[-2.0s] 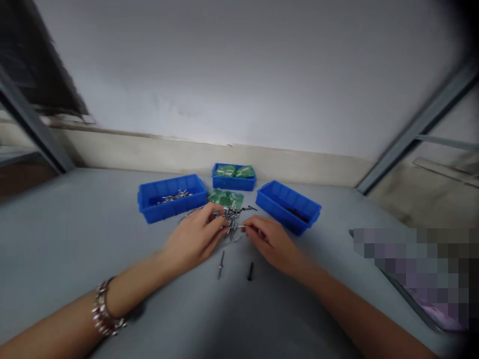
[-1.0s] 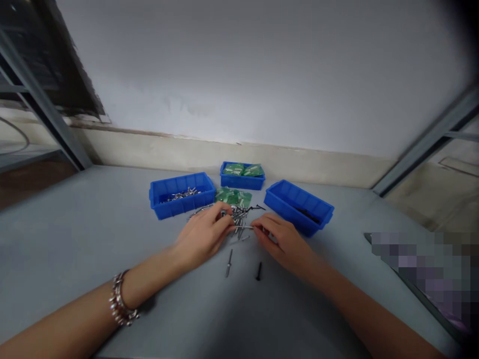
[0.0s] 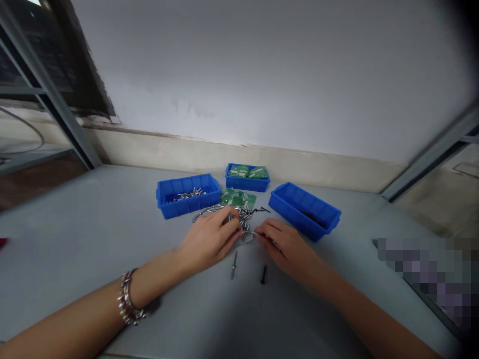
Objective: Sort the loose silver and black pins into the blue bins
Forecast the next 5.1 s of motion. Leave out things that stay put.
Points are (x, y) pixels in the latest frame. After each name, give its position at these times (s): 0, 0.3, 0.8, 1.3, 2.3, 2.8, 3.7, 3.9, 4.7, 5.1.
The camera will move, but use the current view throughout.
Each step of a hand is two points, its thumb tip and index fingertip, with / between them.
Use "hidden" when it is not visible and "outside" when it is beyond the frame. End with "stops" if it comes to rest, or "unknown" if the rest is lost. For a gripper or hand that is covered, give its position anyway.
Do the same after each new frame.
silver pin: (250, 233) (250, 233) (251, 233) (249, 233) (217, 193) hidden hidden hidden hidden hidden
black pin: (264, 274) (264, 274) (264, 274) (264, 274) (264, 274) (261, 268) (255, 244) (252, 243) (250, 237) (249, 237)
left hand: (242, 233)/(239, 230) (241, 233)/(238, 233) (244, 236)/(239, 235) (242, 234)/(240, 234) (216, 196)/(215, 200) unknown
right hand: (258, 236)/(252, 240) (257, 236)/(251, 240) (259, 234)/(254, 239) (259, 237)/(256, 244) (259, 253)/(258, 250) (266, 274)/(261, 275) (249, 246)/(250, 254) (246, 247)/(247, 254) (253, 241)/(249, 243) (253, 240)/(247, 242)

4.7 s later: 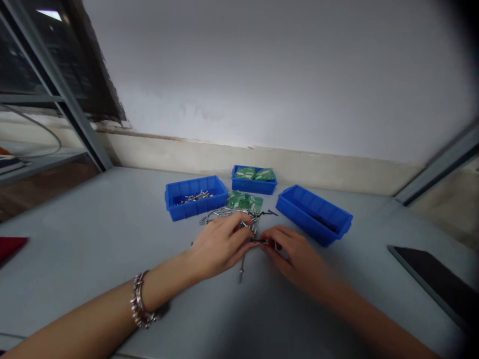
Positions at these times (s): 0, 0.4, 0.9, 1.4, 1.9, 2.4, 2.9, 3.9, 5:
right hand: (263, 245)/(258, 247) (263, 244)/(256, 246) (265, 240)/(259, 245) (263, 243)/(259, 249) (260, 250)/(257, 257) (264, 244)/(260, 251) stops

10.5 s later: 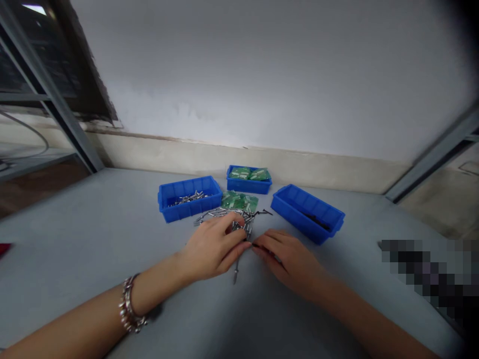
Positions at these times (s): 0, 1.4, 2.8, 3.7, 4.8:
black pin: (253, 244) (301, 202) hidden hidden hidden
right hand: (256, 247)/(253, 253) (305, 202)/(305, 208) (250, 251)/(239, 234) (259, 244)/(247, 242) (260, 246)/(247, 250)

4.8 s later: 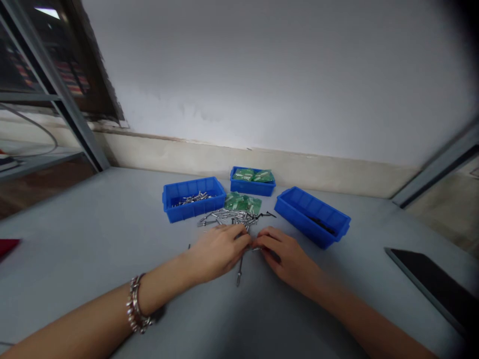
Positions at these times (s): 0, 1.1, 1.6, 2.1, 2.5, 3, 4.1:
silver pin: (254, 249) (254, 251) (254, 250) (256, 249) (256, 249) (255, 245) (255, 239)
right hand: (264, 249)/(252, 252) (266, 238)/(257, 228) (258, 251)/(254, 252) (264, 249)/(253, 250) (266, 249)/(252, 248) (267, 243)/(255, 242) (262, 238)/(256, 241)

